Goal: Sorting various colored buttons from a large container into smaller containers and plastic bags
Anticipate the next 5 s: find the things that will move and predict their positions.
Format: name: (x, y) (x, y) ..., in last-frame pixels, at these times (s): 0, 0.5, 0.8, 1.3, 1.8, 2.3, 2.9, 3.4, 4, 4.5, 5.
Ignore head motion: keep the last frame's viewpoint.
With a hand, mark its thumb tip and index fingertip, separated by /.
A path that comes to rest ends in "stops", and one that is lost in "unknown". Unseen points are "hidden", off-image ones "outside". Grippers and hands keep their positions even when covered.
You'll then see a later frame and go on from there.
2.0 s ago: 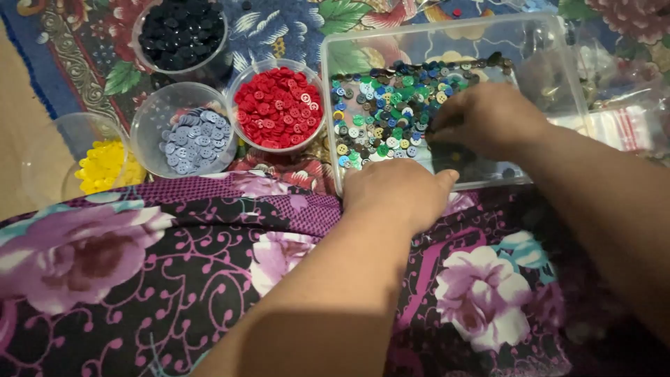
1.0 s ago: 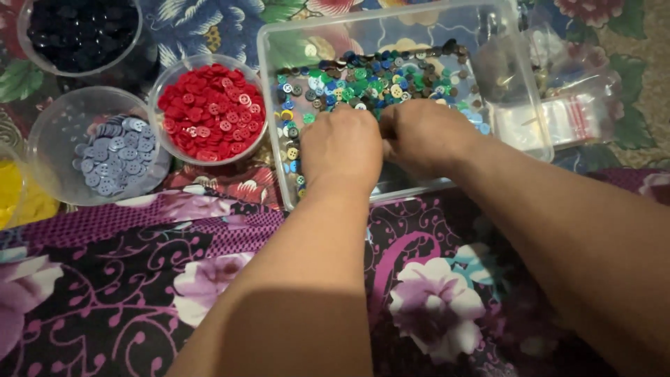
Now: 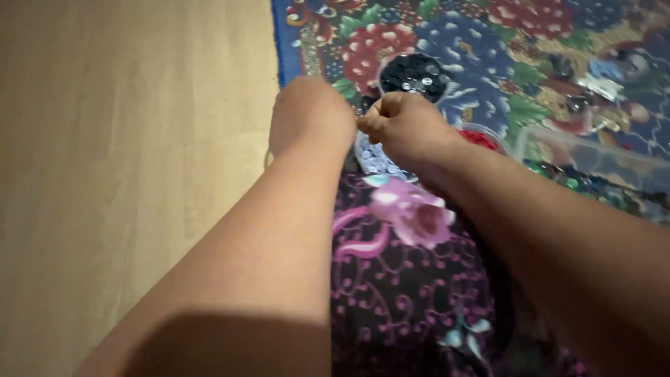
yellow button: hidden hidden hidden hidden hidden hidden (375, 172) (345, 146) hidden hidden hidden
left hand: (327, 110)/(330, 116) (293, 106)/(310, 120) (363, 148)/(355, 146) (349, 212)/(348, 203) (379, 214)/(369, 217) (388, 212)/(369, 214) (360, 179)/(364, 188) (339, 154)/(341, 159) (352, 181)/(357, 183) (356, 180)/(359, 186) (355, 180)/(362, 187)
right hand: (363, 121)/(368, 131) (347, 116)/(345, 121) (372, 149)/(370, 149) (440, 194)/(427, 192) (431, 164)/(424, 155) (427, 183)/(423, 180) (379, 176)/(388, 183) (388, 184)/(363, 158) (474, 143)/(460, 139) (395, 193)/(380, 183) (400, 167)/(390, 150)

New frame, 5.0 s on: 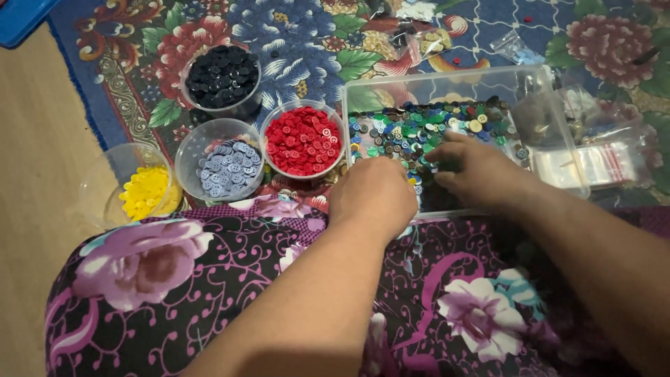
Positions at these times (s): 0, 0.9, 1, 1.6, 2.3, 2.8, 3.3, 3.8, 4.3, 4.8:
stack of clear zip bags with red stripe: (588, 165) (588, 165) (588, 165) (588, 165) (588, 165) (588, 165) (588, 165) (651, 59) (635, 135) (635, 135)
small bag of light blue buttons: hidden hidden hidden hidden hidden (577, 84) (610, 127) hidden hidden hidden
left hand: (397, 188)/(401, 194) (358, 113)/(345, 115) (355, 115)/(333, 115) (376, 140)/(361, 127) (411, 189)/(410, 196) (417, 204)/(411, 211) (414, 209)/(406, 210) (414, 212)/(407, 212) (424, 216)/(409, 215) (429, 219)/(414, 216)
right hand: (438, 176)/(427, 159) (397, 137)/(388, 128) (388, 134)/(376, 124) (399, 137)/(393, 131) (474, 152)/(479, 143) (563, 111)/(582, 93) (593, 165)/(594, 164) (571, 121)/(632, 73) (592, 196)/(591, 202) (583, 175)/(574, 177)

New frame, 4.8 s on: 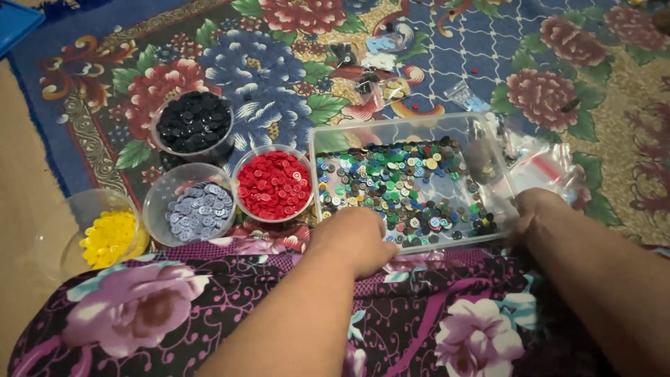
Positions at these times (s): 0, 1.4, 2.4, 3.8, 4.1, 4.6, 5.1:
small bag of dark buttons: hidden (390, 217) (441, 174) (378, 241) (380, 236) (383, 232) (532, 138)
small clear plastic bag: hidden hidden (398, 234) (367, 258) (371, 257) (370, 256) (380, 238)
left hand: (386, 251)/(374, 248) (367, 212)/(370, 204) (377, 219)/(384, 224) (381, 217)/(369, 211) (378, 211)/(375, 210) (385, 198)/(380, 205) (362, 221)/(376, 201)
right hand: (520, 203)/(514, 205) (400, 199)/(398, 188) (484, 175)/(494, 167) (386, 224)/(383, 227) (382, 214)/(391, 218) (387, 211)/(395, 191) (548, 164)/(537, 152)

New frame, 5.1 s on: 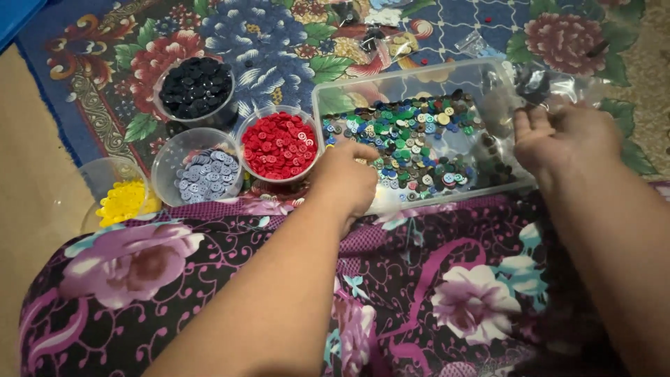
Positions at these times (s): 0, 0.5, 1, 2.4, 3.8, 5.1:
small bag of dark buttons: (550, 88) (553, 101) (563, 94) hidden hidden hidden
small clear plastic bag: (383, 199) (382, 198) (382, 190) (386, 152) (377, 181) (398, 180)
left hand: (363, 181)/(378, 162) (372, 183)/(381, 160) (371, 169)/(376, 154) (365, 157)/(376, 145) (376, 165)/(374, 167) (392, 180)/(385, 182)
right hand: (567, 115)/(555, 104) (575, 122)/(559, 108) (600, 125)/(578, 110) (420, 111)/(397, 138) (382, 177)/(386, 176) (412, 156)/(413, 160)

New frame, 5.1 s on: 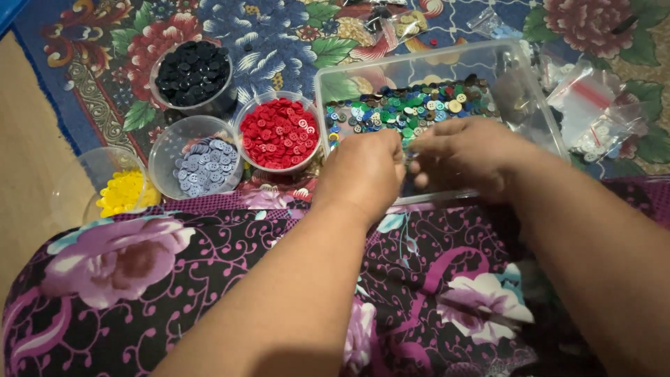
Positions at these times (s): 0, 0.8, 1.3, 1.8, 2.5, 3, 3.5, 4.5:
left hand: (400, 168)/(392, 170) (369, 182)/(379, 177) (380, 177)/(383, 181) (379, 184)/(380, 185) (385, 182)/(388, 178) (385, 181)/(390, 176) (387, 181)/(391, 178) (381, 169)/(376, 112)
right hand: (420, 143)/(421, 147) (442, 145)/(444, 141) (434, 125)/(442, 127) (485, 113)/(485, 102) (460, 116)/(465, 128) (447, 131)/(451, 128) (441, 137)/(442, 128) (395, 160)/(379, 152)

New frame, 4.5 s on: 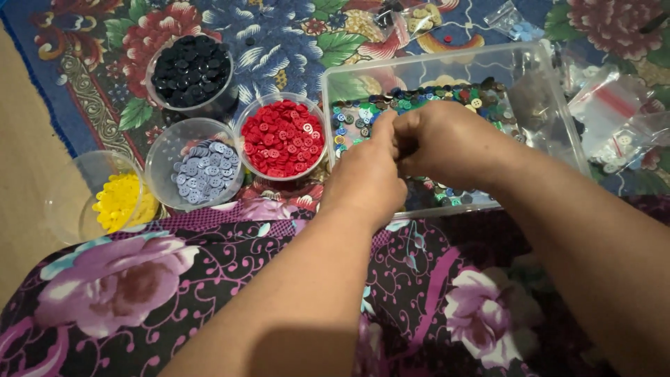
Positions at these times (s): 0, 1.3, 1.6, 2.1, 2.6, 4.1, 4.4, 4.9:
left hand: (392, 178)/(386, 117) (391, 181)/(393, 137) (393, 182)/(394, 141) (393, 181)/(394, 141) (394, 185)/(396, 143) (395, 189)/(398, 149) stops
right hand: (406, 169)/(389, 159) (480, 136)/(479, 135) (463, 154)/(473, 160) (466, 153)/(477, 156) (469, 149)/(481, 148) (460, 145)/(463, 152) (492, 116)/(485, 122) (474, 124)/(473, 128)

